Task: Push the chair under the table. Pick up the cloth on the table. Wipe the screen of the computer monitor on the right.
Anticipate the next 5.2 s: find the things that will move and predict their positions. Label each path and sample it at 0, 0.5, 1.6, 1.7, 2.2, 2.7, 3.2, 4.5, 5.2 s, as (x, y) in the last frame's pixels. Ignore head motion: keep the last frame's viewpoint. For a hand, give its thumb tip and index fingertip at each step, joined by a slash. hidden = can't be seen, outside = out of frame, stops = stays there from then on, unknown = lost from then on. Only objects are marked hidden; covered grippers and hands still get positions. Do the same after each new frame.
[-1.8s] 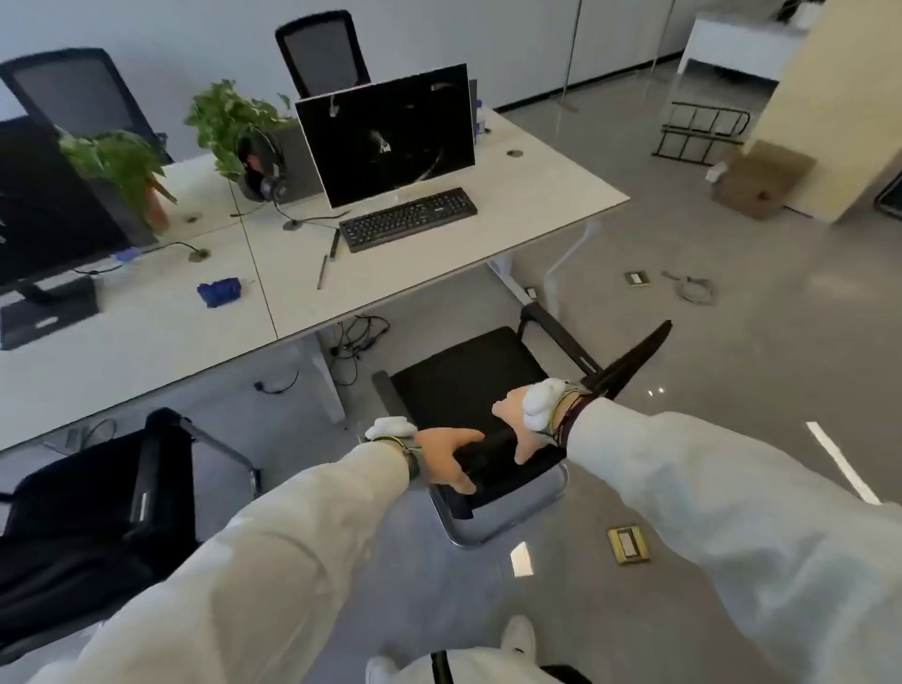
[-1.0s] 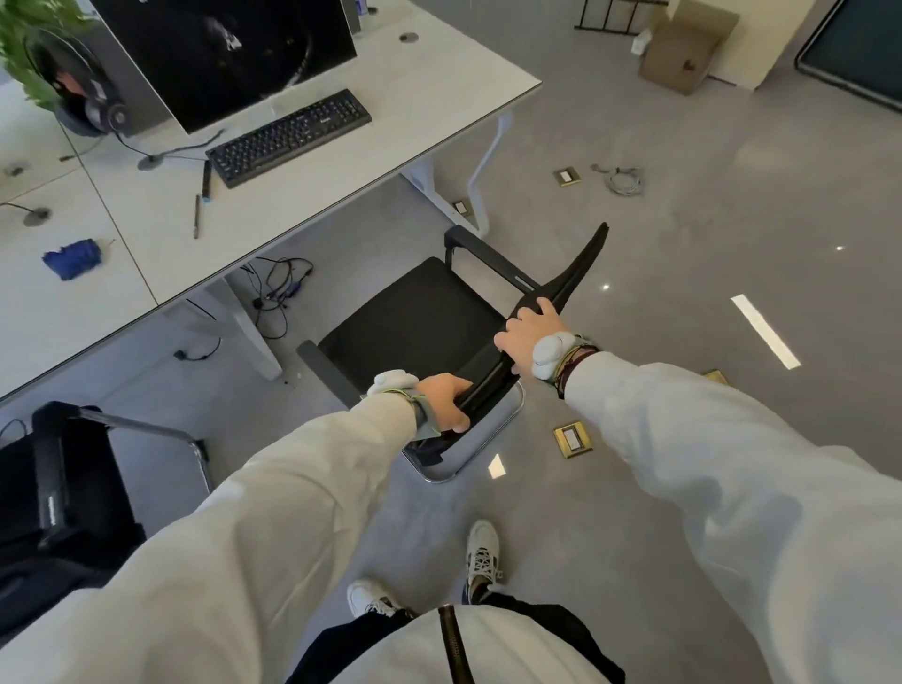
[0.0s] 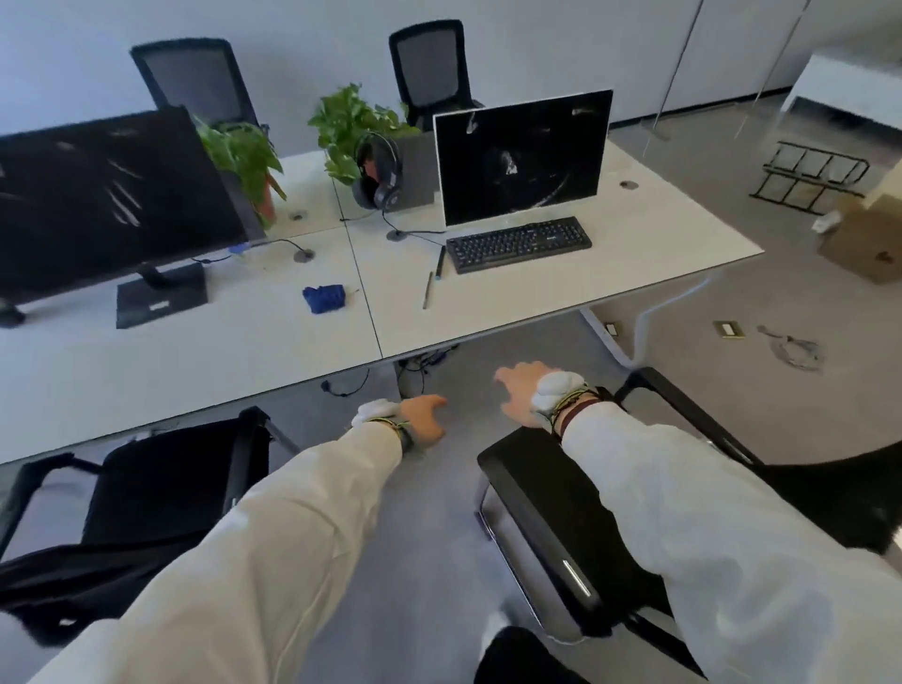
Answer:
blue cloth: (324, 298) (324, 298) (340, 295) (340, 295) (404, 232) (540, 136) (590, 128) (617, 98) (616, 101)
left hand: (434, 433)/(446, 403) (359, 324)/(361, 319) (328, 300)/(328, 293) (329, 300)/(324, 289) (402, 235)/(403, 225) (537, 128)/(538, 122) (585, 93)/(594, 75) (573, 90)/(570, 105) (577, 102)/(568, 105)
right hand: (512, 406)/(504, 382) (418, 322)/(408, 313) unknown

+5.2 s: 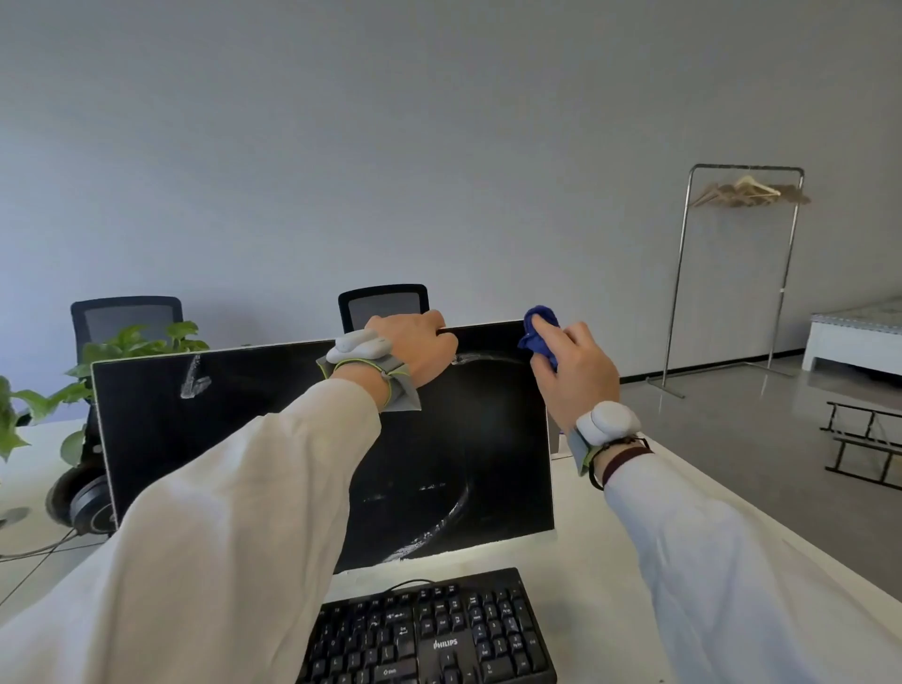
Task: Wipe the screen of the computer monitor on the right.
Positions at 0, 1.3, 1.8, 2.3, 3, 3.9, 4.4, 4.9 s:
blue cloth: (538, 333) (548, 441) (548, 430) (548, 402) (548, 433) (547, 481) (548, 553) (562, 548)
left hand: (442, 332)/(436, 340) (437, 352)/(441, 340) (442, 345)/(442, 339) (446, 335)/(438, 343) (445, 340)/(435, 342) stops
right hand: (539, 353)/(539, 321) (542, 468)/(548, 426) (549, 452)/(552, 414) (552, 413)/(549, 378) (549, 451)/(549, 406) (543, 496)/(549, 451) (546, 558)/(547, 528) (560, 547)/(557, 534)

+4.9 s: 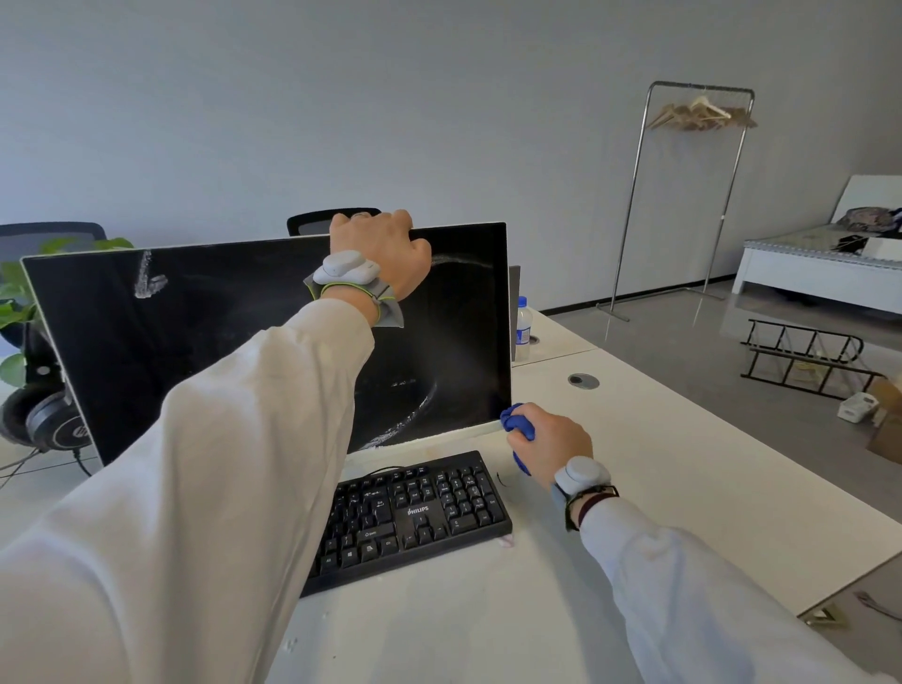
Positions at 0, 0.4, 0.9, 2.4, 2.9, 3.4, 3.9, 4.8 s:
blue cloth: (517, 427) (491, 434) (475, 437) (502, 409) (499, 356) (497, 368) (499, 387) (497, 306)
right hand: (515, 427)/(513, 417) (494, 435)/(489, 424) (474, 435)/(472, 428) (502, 409)/(499, 396) (495, 356)/(501, 342) (491, 365)/(499, 353) (492, 385)/(498, 371) (494, 301)/(498, 287)

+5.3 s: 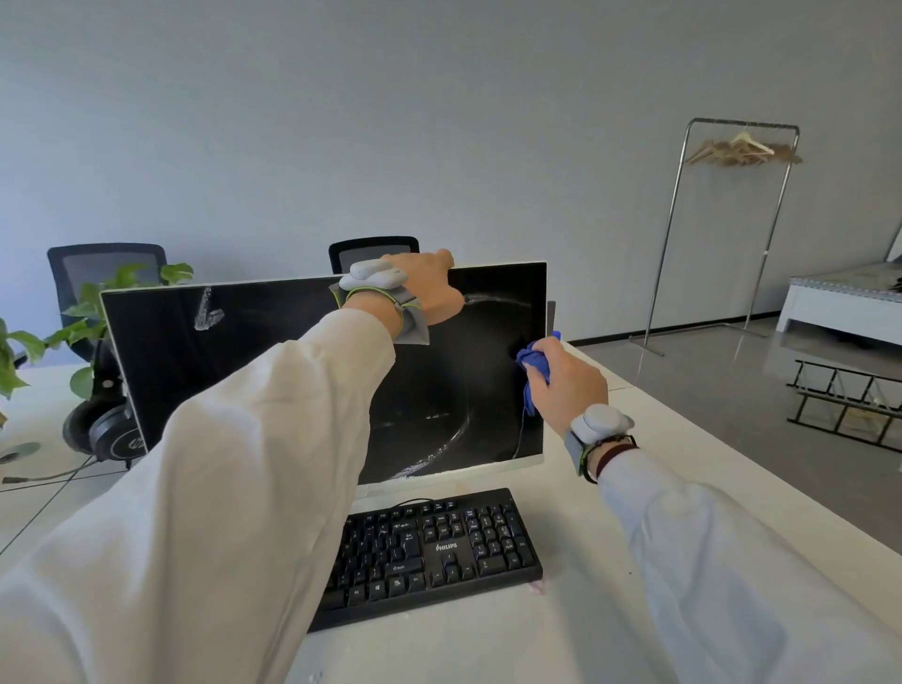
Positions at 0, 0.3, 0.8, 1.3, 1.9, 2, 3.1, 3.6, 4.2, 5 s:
blue cloth: (533, 367) (533, 338) (533, 321) (533, 351) (530, 299) (528, 315) (512, 278) (515, 309) (515, 349) (508, 364)
right hand: (526, 366)/(533, 349) (529, 335)/(536, 322) (531, 314)/(537, 305) (529, 349)/(535, 334) (525, 294)/(531, 286) (522, 310)/(527, 298) (510, 270)/(517, 267) (511, 307)/(517, 294) (510, 352)/(516, 332) (500, 366)/(510, 347)

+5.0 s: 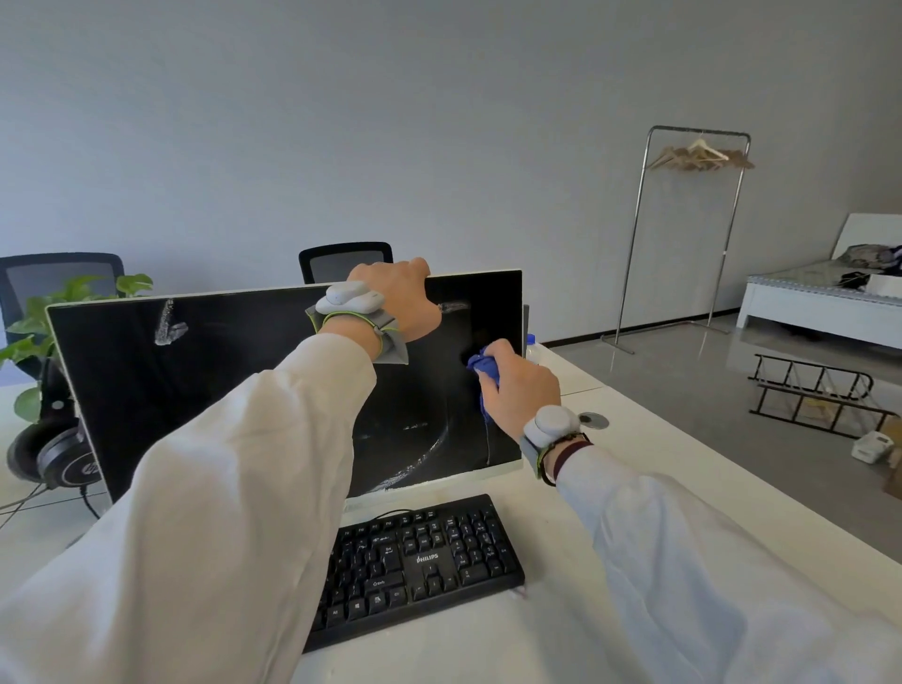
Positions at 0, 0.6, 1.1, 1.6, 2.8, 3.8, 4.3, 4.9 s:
blue cloth: (483, 369) (477, 376) (483, 339) (487, 425) (487, 451) (489, 473) (480, 478) (442, 487)
right hand: (476, 372)/(485, 353) (469, 378)/(478, 358) (478, 336)/(488, 320) (480, 429)/(488, 406) (483, 448)/(489, 433) (488, 465)/(491, 461) (480, 471)/(475, 466) (441, 484)/(452, 488)

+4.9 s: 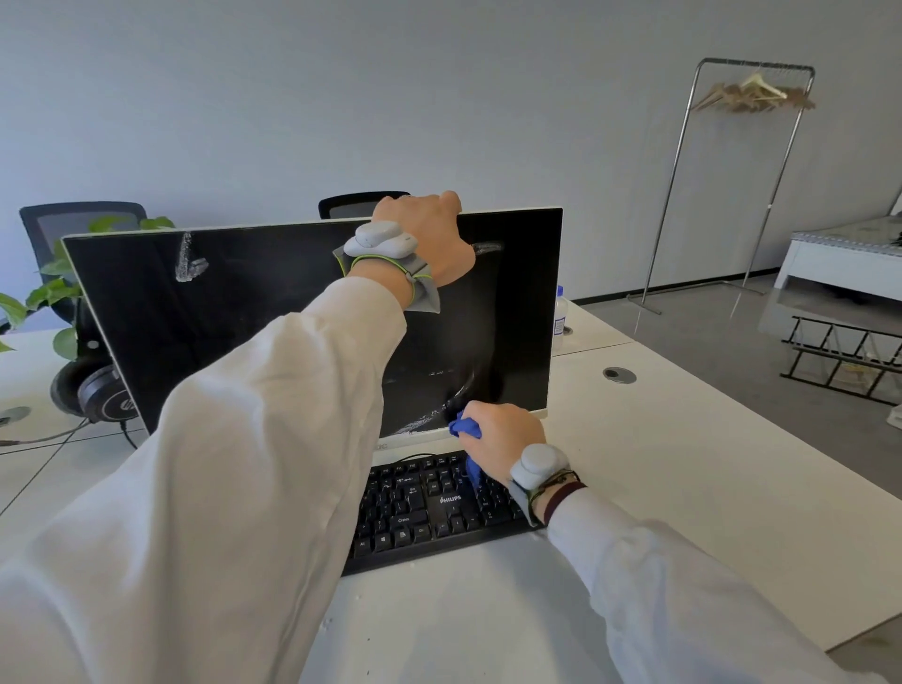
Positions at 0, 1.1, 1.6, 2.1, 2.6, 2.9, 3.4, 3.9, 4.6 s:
blue cloth: (467, 433) (479, 428) (480, 427) (439, 437) (495, 421) (496, 421) (490, 416) (491, 392) (495, 379)
right hand: (465, 430)/(476, 434) (480, 418)/(488, 426) (485, 424)/(491, 436) (440, 433)/(449, 439) (487, 416)/(510, 401) (491, 420)/(516, 408) (486, 416)/(507, 407) (486, 389)/(510, 384) (488, 381)/(512, 369)

